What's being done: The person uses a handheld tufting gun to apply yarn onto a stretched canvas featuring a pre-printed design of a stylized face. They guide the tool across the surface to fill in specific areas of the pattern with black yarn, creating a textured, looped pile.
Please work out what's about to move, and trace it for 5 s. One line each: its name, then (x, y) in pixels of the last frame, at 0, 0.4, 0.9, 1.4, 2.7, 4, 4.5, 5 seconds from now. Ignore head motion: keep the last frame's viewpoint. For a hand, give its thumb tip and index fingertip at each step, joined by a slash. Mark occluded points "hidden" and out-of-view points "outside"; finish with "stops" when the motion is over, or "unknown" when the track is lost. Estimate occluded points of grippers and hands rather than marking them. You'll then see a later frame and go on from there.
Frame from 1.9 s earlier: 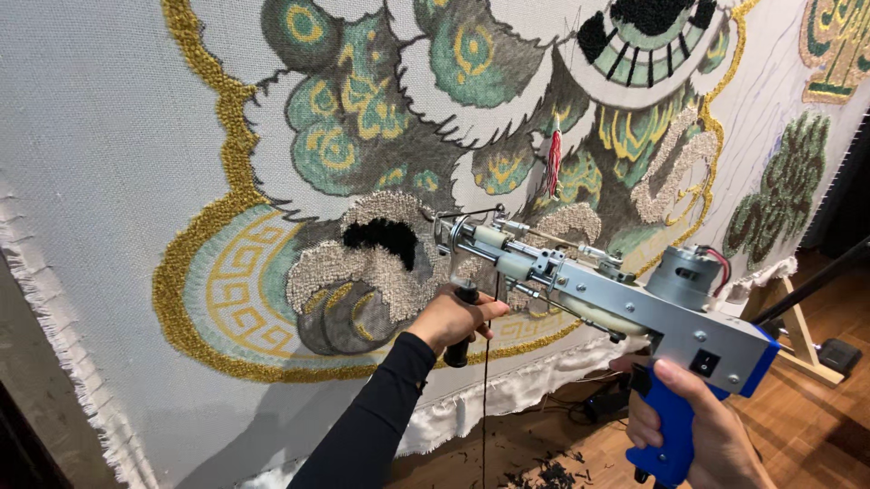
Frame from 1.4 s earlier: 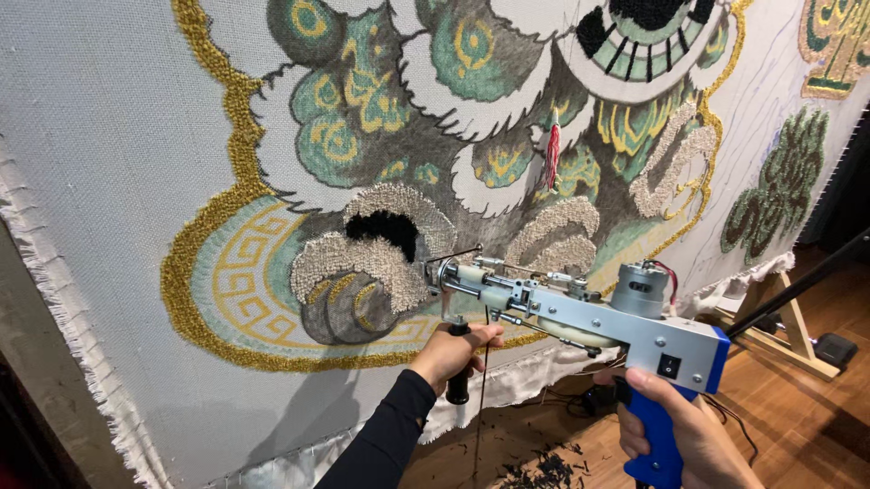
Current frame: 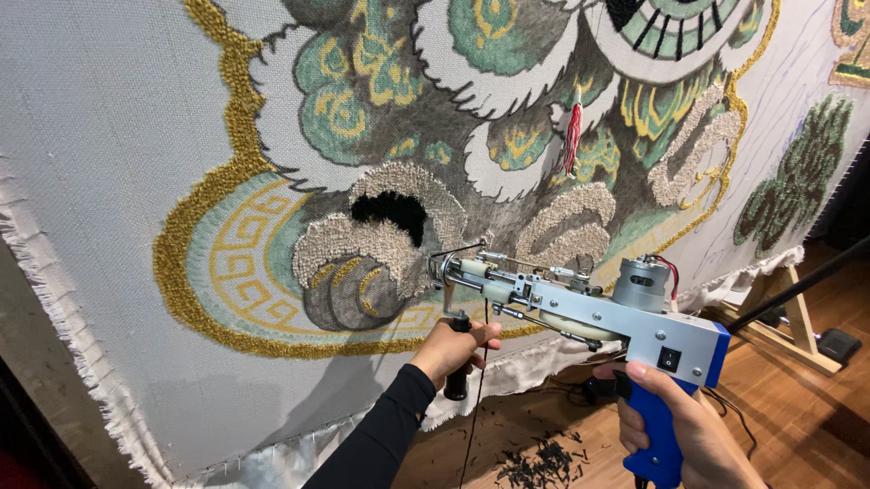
blue and silver tufting gun: (618, 322) (615, 321) (613, 319) (591, 319) (555, 318) (558, 310) (561, 303) (565, 294)
black yarn strand: (480, 383) (479, 382) (475, 383) (466, 379) (450, 372) (484, 354) (487, 348) (474, 336)
left hand: (497, 327)/(489, 340) (495, 325)/(487, 338) (494, 322)/(488, 334) (480, 313)/(473, 329) (458, 299)/(458, 312) (455, 287)/(458, 296) (459, 281)/(461, 289) (457, 275)/(459, 281)
right hand: (632, 360)/(599, 374) (628, 360)/(597, 374) (626, 357)/(593, 371) (597, 358)/(575, 371) (549, 354)/(552, 369) (548, 345)/(545, 372) (552, 335)/(544, 361) (555, 331)/(543, 357)

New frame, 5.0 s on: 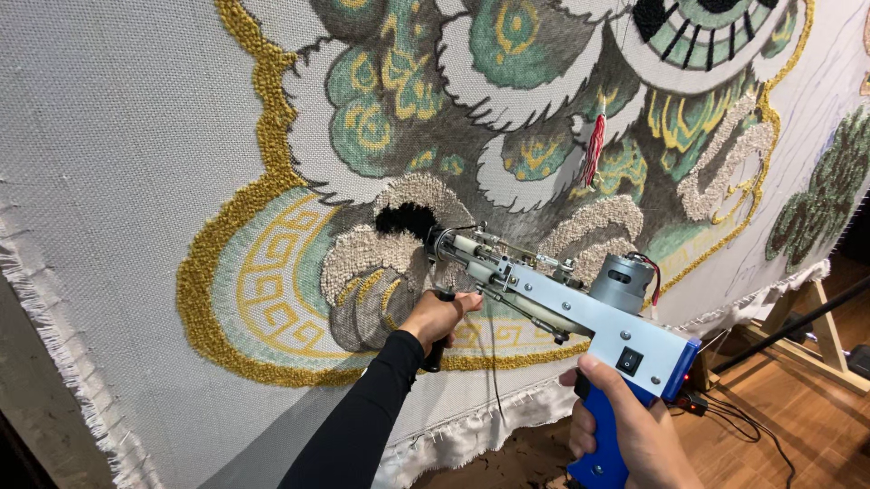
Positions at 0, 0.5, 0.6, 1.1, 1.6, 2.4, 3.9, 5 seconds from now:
blue and silver tufting gun: (590, 318) (593, 316) (594, 315) (599, 312) (607, 317) (717, 334) (603, 342) (590, 337)
black yarn strand: (493, 360) (544, 354) (525, 360) (456, 386) (433, 399) (554, 388) (504, 408) (521, 375)
left hand: (476, 296)/(477, 302) (480, 292)/(483, 301) (479, 294)/(481, 301) (479, 289)/(482, 296) (488, 295)/(486, 293) (559, 313)/(561, 322) (494, 327)/(494, 343) (478, 315)/(480, 324)
right hand: (584, 358)/(570, 384) (586, 355)/(573, 384) (588, 355)/(575, 386) (591, 352)/(578, 383) (601, 362)/(579, 380) (749, 394)/(692, 392) (606, 385)/(585, 394) (588, 376)/(577, 404)

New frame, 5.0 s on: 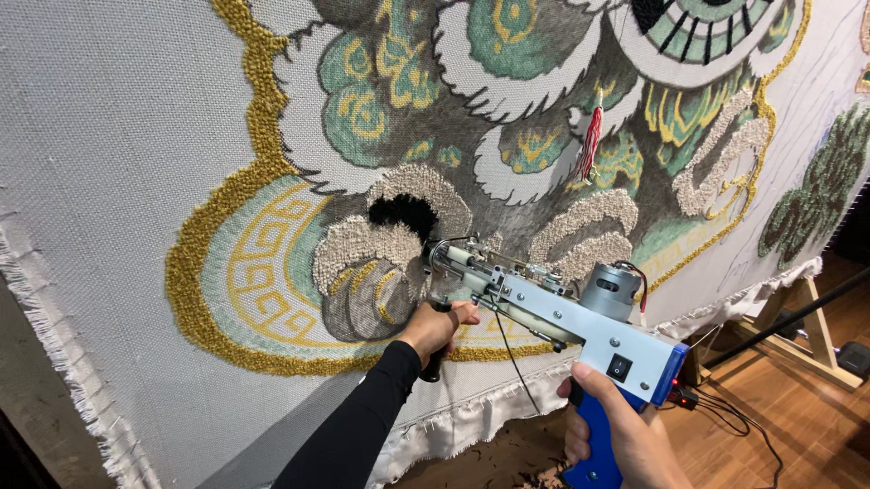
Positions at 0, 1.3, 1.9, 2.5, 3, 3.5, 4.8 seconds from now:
blue and silver tufting gun: (582, 326) (596, 302) (601, 301) (633, 307) (741, 317) (744, 318) (706, 263)
black yarn strand: (514, 364) (565, 338) (517, 353) (528, 351) (566, 363) (575, 354) (618, 334)
left hand: (471, 304)/(474, 313) (478, 284)/(478, 286) (479, 280)/(480, 282) (505, 286)/(498, 272) (572, 292)/(572, 297) (571, 317)/(581, 322) (540, 269)/(555, 278)
right hand: (578, 365)/(568, 392) (590, 340)/(576, 373) (595, 340)/(578, 372) (640, 354)/(615, 372) (771, 381)/(709, 378) (815, 395)/(731, 374) outside

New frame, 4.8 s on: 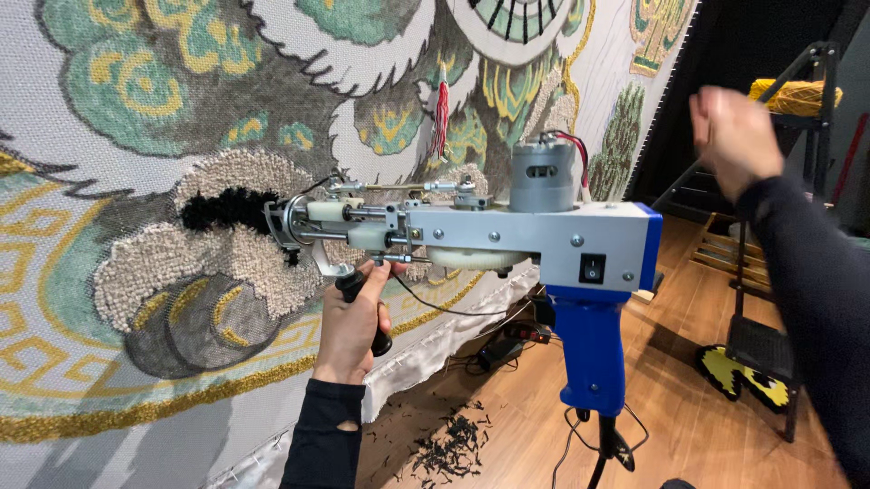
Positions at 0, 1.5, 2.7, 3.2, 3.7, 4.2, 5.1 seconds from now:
blue and silver tufting gun: (523, 234) (546, 258) (541, 303) (515, 309) (510, 310) (480, 308) (446, 308)
black yarn strand: (469, 312) (390, 397) (394, 425) (378, 429) (373, 433) (360, 424) (347, 404)
left hand: (382, 265)/(399, 271) (404, 278)/(417, 285) (411, 312)/(409, 330) (389, 323)/(393, 345) (381, 324)/(385, 344) (363, 315)/(366, 332) (332, 315)/(330, 341)
right hand: (713, 115)/(707, 142) (585, 293)/(547, 312) (562, 339)/(541, 355) (530, 346)/(513, 366) (520, 346)/(504, 368) (489, 349)/(477, 369) (445, 355)/(437, 383)

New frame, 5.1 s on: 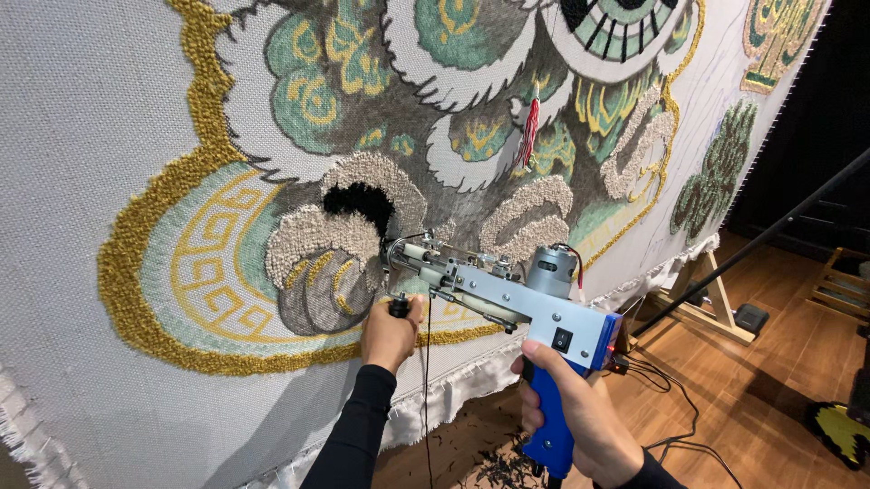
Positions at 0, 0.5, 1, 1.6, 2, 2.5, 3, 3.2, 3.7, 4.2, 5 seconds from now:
blue and silver tufting gun: (530, 304) (528, 305) (528, 299) (533, 292) (535, 286) (541, 282) (546, 285) (566, 287) (637, 302) (600, 321) (591, 319)
black yarn strand: (426, 380) (414, 377) (449, 367) (447, 348) (453, 354) (429, 359) (454, 306) (442, 360) (473, 363) (459, 390) (449, 396)
left hand: (421, 298)/(415, 322) (421, 291)/(415, 316) (422, 283)/(416, 310) (419, 276)/(413, 304) (419, 269)/(412, 298) (421, 266)/(417, 297) (426, 264)/(418, 291) (446, 276)/(444, 268) (490, 287)/(488, 294) (469, 321)/(477, 326) (463, 326)/(465, 338)
right hand: (532, 344)/(519, 370) (528, 342)/(515, 369) (529, 335)/(513, 362) (533, 329)/(518, 356) (534, 326)/(517, 352) (538, 320)/(522, 350) (545, 327)/(522, 348) (569, 329)/(541, 348) (654, 350)/(603, 350) (616, 356)/(578, 368) (601, 353)/(567, 367)

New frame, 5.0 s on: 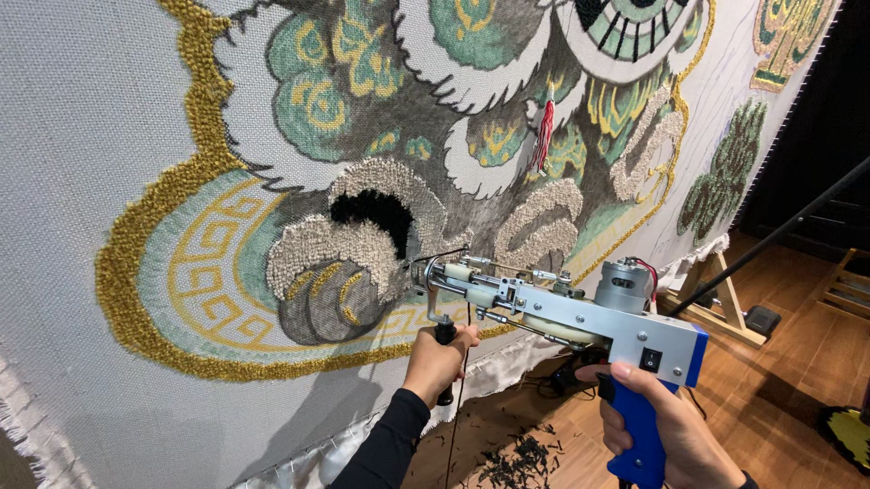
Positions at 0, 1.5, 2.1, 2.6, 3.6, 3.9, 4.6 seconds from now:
blue and silver tufting gun: (605, 323) (548, 309) (552, 298) (555, 292) (558, 287) (597, 286) (676, 295)
black yarn strand: (458, 401) (473, 344) (462, 331) (480, 367) (509, 330) (514, 340) (536, 371)
left hand: (473, 330)/(474, 342) (438, 295)/(430, 305) (440, 283)/(431, 294) (439, 273)/(429, 287) (441, 270)/(435, 278) (474, 279)/(468, 265) (525, 291)/(529, 295)
right hand: (617, 359)/(581, 373) (546, 346)/(539, 379) (551, 335)/(541, 366) (554, 331)/(542, 359) (560, 327)/(540, 353) (609, 334)/(573, 348) (701, 349)/(648, 354)

